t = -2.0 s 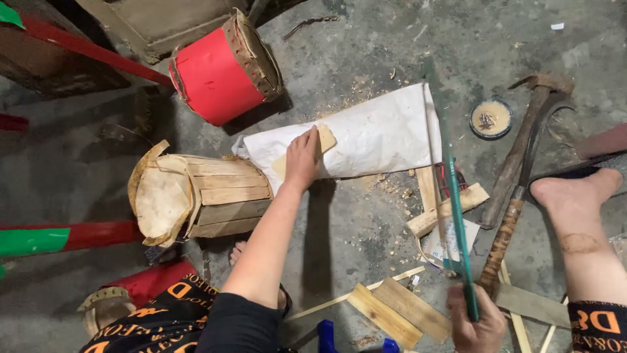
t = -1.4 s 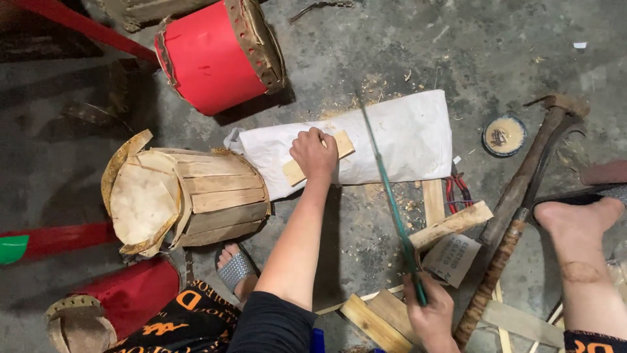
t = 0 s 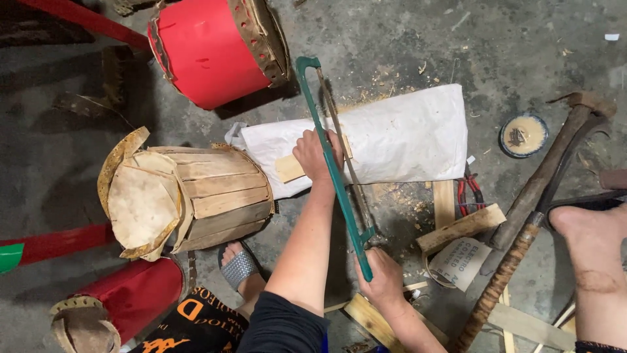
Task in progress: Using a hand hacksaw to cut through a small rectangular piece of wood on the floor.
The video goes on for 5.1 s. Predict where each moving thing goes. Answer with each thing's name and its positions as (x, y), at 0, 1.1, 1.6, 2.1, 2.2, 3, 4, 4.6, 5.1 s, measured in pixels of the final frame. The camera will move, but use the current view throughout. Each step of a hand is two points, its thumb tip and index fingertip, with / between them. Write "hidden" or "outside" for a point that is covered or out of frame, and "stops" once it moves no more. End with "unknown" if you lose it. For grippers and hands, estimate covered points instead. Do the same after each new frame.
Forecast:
green hacksaw: (332, 165) (323, 144) (336, 174) (333, 167) (337, 177) (341, 178) (322, 128) (335, 159) (341, 173)
right hand: (357, 259)/(364, 266) (351, 234)/(356, 243) (361, 266)/(365, 270) (356, 257)/(364, 265) (361, 265)/(367, 274) (366, 269)/(370, 277) (349, 218)/(353, 229) (357, 252)/(366, 257) (367, 264)/(373, 277)

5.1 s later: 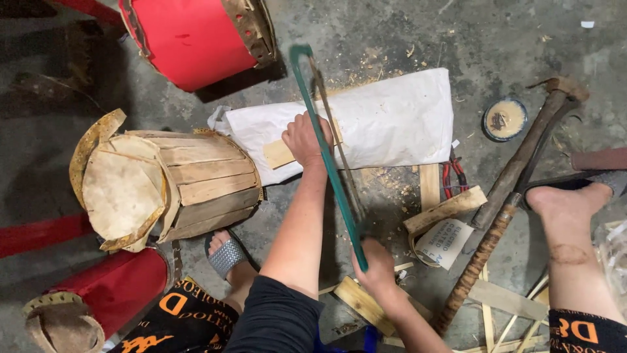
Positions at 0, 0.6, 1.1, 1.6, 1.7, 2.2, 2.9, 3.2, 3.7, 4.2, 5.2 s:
green hacksaw: (327, 157) (313, 123) (312, 118) (331, 168) (329, 160) (323, 140) (319, 127) (331, 152) (322, 138) (309, 105) (328, 144)
right hand: (354, 247)/(360, 260) (343, 215)/(350, 229) (343, 212)/(348, 223) (353, 259)/(362, 264) (352, 253)/(362, 259) (347, 236)/(358, 241) (345, 224)/(352, 225) (351, 246)/(361, 252) (348, 235)/(355, 244) (340, 199)/(347, 210) (353, 242)/(363, 248)

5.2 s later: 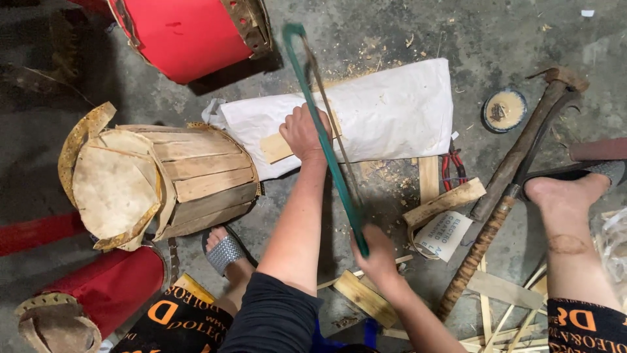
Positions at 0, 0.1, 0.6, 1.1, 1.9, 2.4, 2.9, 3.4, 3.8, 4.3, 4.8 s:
green hacksaw: (324, 139) (331, 154) (312, 111) (306, 96) (305, 95) (319, 113) (335, 156) (320, 121) (321, 111) (340, 148) (330, 132)
right hand: (350, 238)/(361, 244) (356, 247)/(363, 254) (342, 210)/(349, 219) (337, 190)/(343, 200) (335, 189)/(343, 202) (343, 211)/(352, 217) (364, 253)/(366, 258) (350, 220)/(358, 225) (347, 212)/(355, 215) (360, 246)/(365, 252) (356, 236)/(364, 238)

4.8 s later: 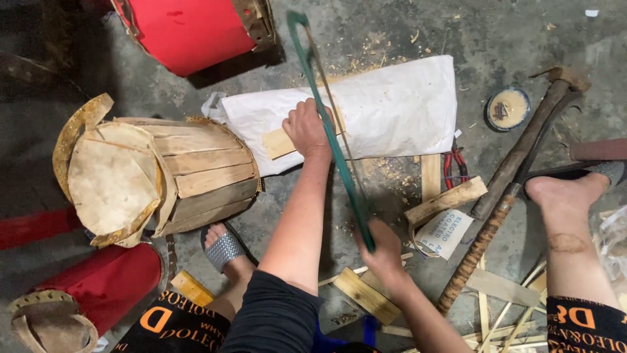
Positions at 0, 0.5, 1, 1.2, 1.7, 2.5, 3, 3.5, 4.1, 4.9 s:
green hacksaw: (329, 129) (306, 88) (318, 102) (311, 98) (306, 93) (310, 92) (305, 88) (326, 131) (331, 144) (311, 88)
right hand: (355, 234)/(363, 235) (334, 186)/(342, 190) (343, 201)/(351, 205) (337, 197)/(346, 198) (338, 193)/(344, 196) (338, 193)/(346, 199) (336, 184)/(340, 192) (351, 231)/(360, 236) (354, 239)/(361, 248) (337, 186)/(344, 195)

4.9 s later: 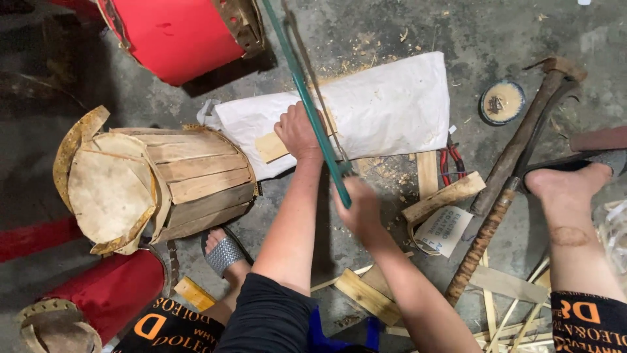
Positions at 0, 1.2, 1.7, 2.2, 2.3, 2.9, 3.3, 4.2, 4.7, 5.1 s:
green hacksaw: (303, 90) (309, 105) (318, 130) (323, 140) (311, 116) (312, 124) (325, 142) (300, 89) (303, 95) (321, 136)
right hand: (332, 186)/(339, 194) (341, 200)/(343, 211) (341, 228)/(351, 237) (348, 237)/(356, 242) (341, 212)/(345, 221) (341, 217)/(345, 225) (348, 237)/(357, 244) (327, 184)/(336, 200) (334, 188)/(340, 206) (347, 229)/(354, 236)

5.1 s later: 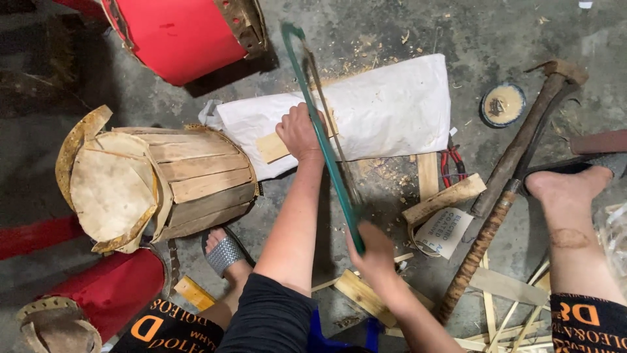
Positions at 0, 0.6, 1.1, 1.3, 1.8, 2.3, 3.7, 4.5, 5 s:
green hacksaw: (322, 137) (322, 138) (327, 146) (301, 90) (318, 124) (328, 146) (297, 83) (314, 124) (304, 86)
right hand: (349, 231)/(355, 238) (349, 235)/(358, 237) (355, 239)/(362, 248) (331, 185)/(338, 194) (344, 221)/(354, 228) (353, 242)/(362, 248) (326, 178)/(335, 184) (345, 226)/(352, 232) (327, 183)/(337, 191)

